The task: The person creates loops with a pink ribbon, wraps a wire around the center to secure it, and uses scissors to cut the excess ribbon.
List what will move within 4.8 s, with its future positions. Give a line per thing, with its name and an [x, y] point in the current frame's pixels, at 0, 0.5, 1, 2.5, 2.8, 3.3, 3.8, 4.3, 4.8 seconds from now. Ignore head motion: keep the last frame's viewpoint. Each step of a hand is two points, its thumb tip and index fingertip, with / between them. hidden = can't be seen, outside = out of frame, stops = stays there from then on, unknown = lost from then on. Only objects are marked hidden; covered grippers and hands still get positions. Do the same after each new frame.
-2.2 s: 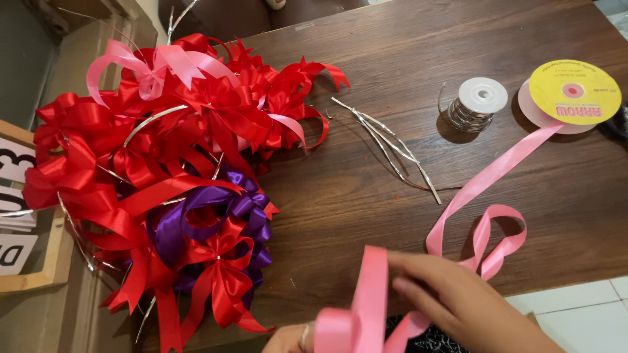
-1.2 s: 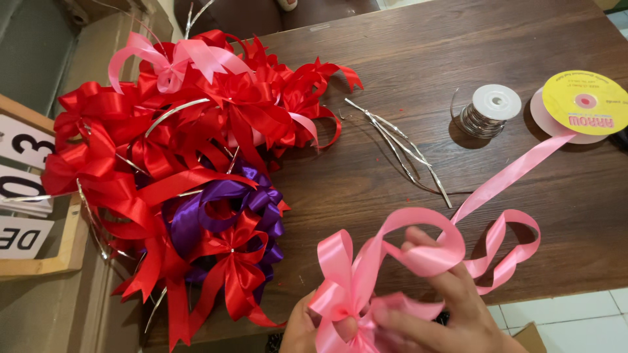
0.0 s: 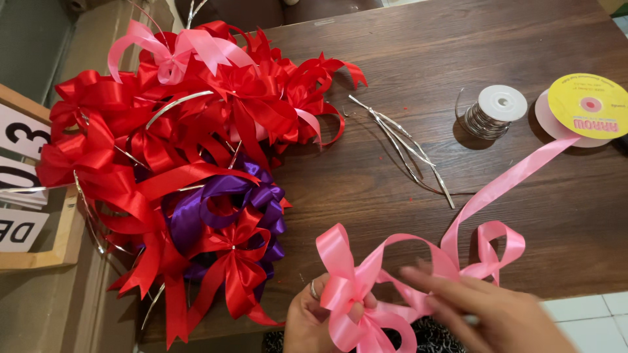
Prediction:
pink satin ribbon: [361, 299] [380, 304] [390, 309] [371, 318] [366, 314] [372, 312] [376, 302] [385, 308] [386, 312]
silver twist-tie wire: [412, 141] [412, 141] [412, 141] [409, 139] [427, 134] [415, 129] [432, 204] [458, 321] [433, 335]
left hand: [364, 306]/[360, 296] [405, 323]/[389, 321] [420, 331]/[393, 340] [381, 342]/[370, 350] [379, 343]/[379, 340] [379, 345]/[385, 325] [387, 322]/[387, 317] [399, 338]/[392, 324] [400, 334]/[388, 323]
right hand: [435, 311]/[409, 274] [398, 318]/[399, 314] [405, 323]/[417, 328] [405, 139]/[415, 137] [430, 125]/[433, 128] [415, 125]/[418, 128] [503, 301]/[510, 305] [506, 320]/[509, 318] [495, 322]/[497, 323]

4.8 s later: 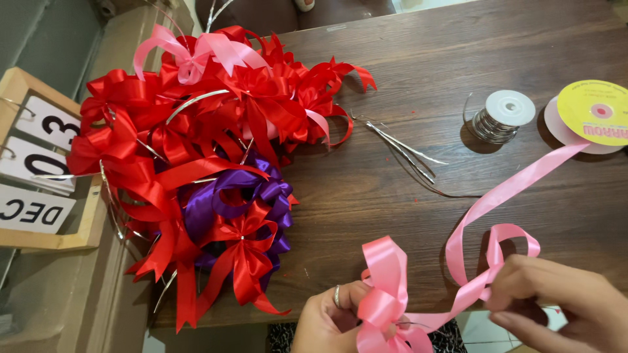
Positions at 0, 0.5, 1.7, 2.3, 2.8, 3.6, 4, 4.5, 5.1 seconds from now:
pink satin ribbon: [387, 304] [405, 304] [397, 294] [396, 296] [396, 295] [400, 302] [422, 310] [433, 322] [470, 344]
silver twist-tie wire: [432, 329] [455, 340] [363, 308] [365, 304] [360, 296] [359, 304] [372, 317] [390, 348] [378, 331]
left hand: [400, 325]/[388, 315] [406, 319]/[389, 325] [400, 316]/[387, 296] [398, 309]/[386, 298] [401, 310]/[394, 298] [408, 324]/[392, 313] [409, 336]/[405, 330] outside outside/[402, 347]
right hand: [493, 317]/[496, 318] [469, 321]/[476, 329] [432, 339]/[406, 311] [419, 308]/[410, 291] [419, 306]/[410, 287] [423, 316]/[425, 312] [436, 330]/[413, 312] [420, 327]/[404, 326] [393, 327]/[400, 313]

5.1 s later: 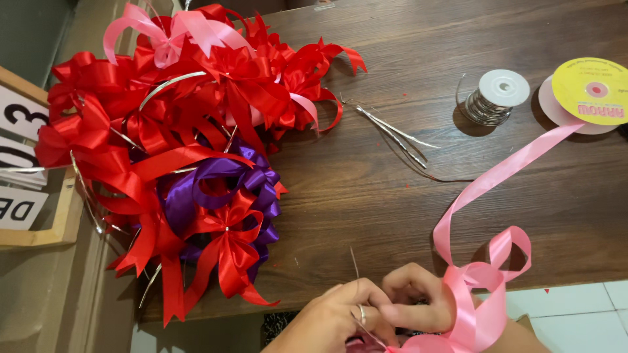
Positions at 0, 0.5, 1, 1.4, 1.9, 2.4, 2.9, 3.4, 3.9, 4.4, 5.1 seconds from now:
pink satin ribbon: [461, 329] [464, 334] [416, 311] [411, 292] [414, 297] [403, 294] [406, 298] [405, 299] [406, 299] [405, 285] [400, 288]
silver twist-tie wire: [368, 319] [385, 295] [394, 289] hidden hidden hidden hidden [435, 303] [433, 308] [430, 292] [425, 297]
left hand: [383, 345]/[392, 334] [387, 338]/[372, 339] [388, 320]/[380, 317] [390, 308]/[380, 312] [393, 313]/[380, 311] [393, 320]/[380, 312] [397, 329]/[388, 308] [394, 325]/[380, 305] [398, 329]/[378, 305] [364, 311]/[385, 297] [393, 301]/[384, 294]
right hand: [384, 313]/[392, 299] [384, 327]/[385, 314] [497, 276]/[469, 283] [407, 299]/[381, 293] [420, 314]/[409, 299] [407, 314]/[394, 282] [410, 317]/[415, 307] [408, 320]/[420, 315] [409, 322]/[408, 312] [404, 299]/[404, 287] [400, 304]/[395, 290]

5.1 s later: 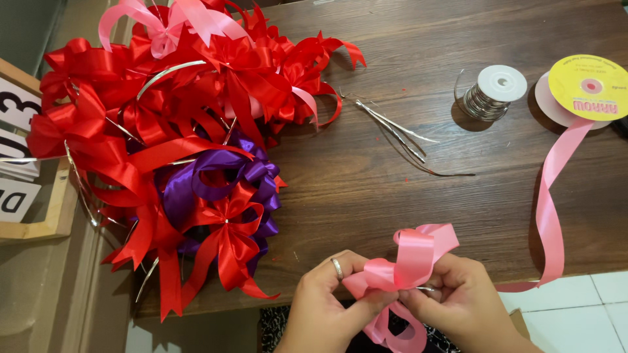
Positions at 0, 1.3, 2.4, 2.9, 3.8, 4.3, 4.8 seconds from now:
pink satin ribbon: [400, 279] [398, 279] [398, 277] [398, 276] [443, 296] [430, 296] [424, 285]
silver twist-tie wire: [425, 288] hidden [424, 292] [426, 287] [465, 313] [475, 312] hidden
left hand: [395, 292]/[385, 284] [395, 291]/[389, 290] [389, 284]/[383, 288] [402, 284]/[390, 280] [411, 327]/[445, 308] [423, 314]/[426, 304] [395, 299]/[400, 289]
right hand: [400, 296]/[395, 282] [407, 295]/[409, 286] [401, 292]/[438, 305] [403, 289]/[410, 294] [492, 274]/[457, 288] [459, 292]/[443, 300] [451, 314]/[443, 292]

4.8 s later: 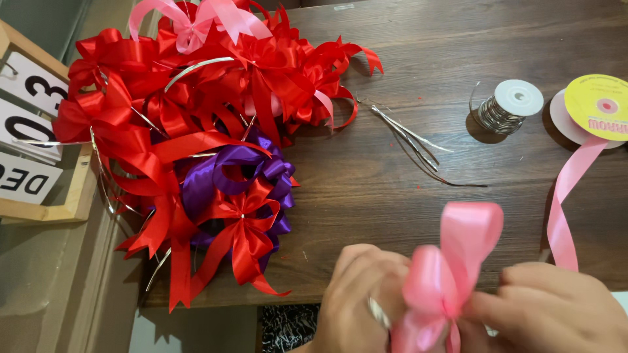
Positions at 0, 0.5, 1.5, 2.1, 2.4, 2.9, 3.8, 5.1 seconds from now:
pink satin ribbon: [444, 289] [461, 284] [412, 303] [415, 297] [410, 286] [395, 296] [403, 295] [410, 296]
silver twist-tie wire: hidden hidden [486, 303] [455, 311] [441, 314] [430, 300] [426, 319] [440, 333]
left hand: [416, 301]/[419, 292] [412, 288]/[404, 284] [414, 299]/[423, 279] [405, 326]/[414, 305] [405, 319]/[404, 314] [399, 296]/[382, 300] [405, 312]/[395, 300] [406, 319]/[404, 305]
right hand: [470, 320]/[462, 298] [444, 284]/[413, 285] [465, 303]/[463, 323] [440, 322]/[421, 313] [420, 325]/[398, 313] [410, 301]/[404, 303] [421, 305]/[421, 293] [451, 322]/[437, 309]

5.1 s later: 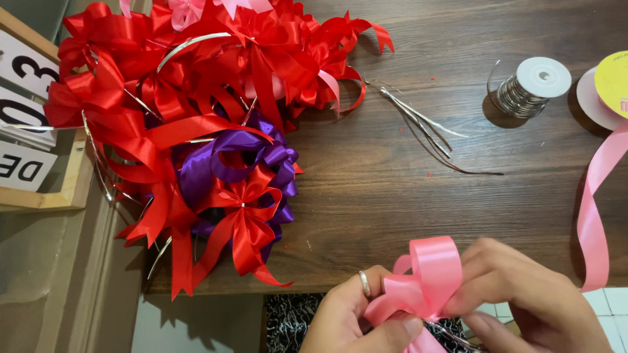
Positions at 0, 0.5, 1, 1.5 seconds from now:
silver twist-tie wire: [451, 335] [445, 338] [443, 342] [442, 344]
left hand: [415, 320]/[412, 305] [412, 319]/[414, 295] [413, 322]/[412, 304] [420, 332]/[421, 311]
right hand: [465, 326]/[449, 312] [456, 337]/[430, 323] [445, 338]/[425, 326] [448, 338]/[440, 341]

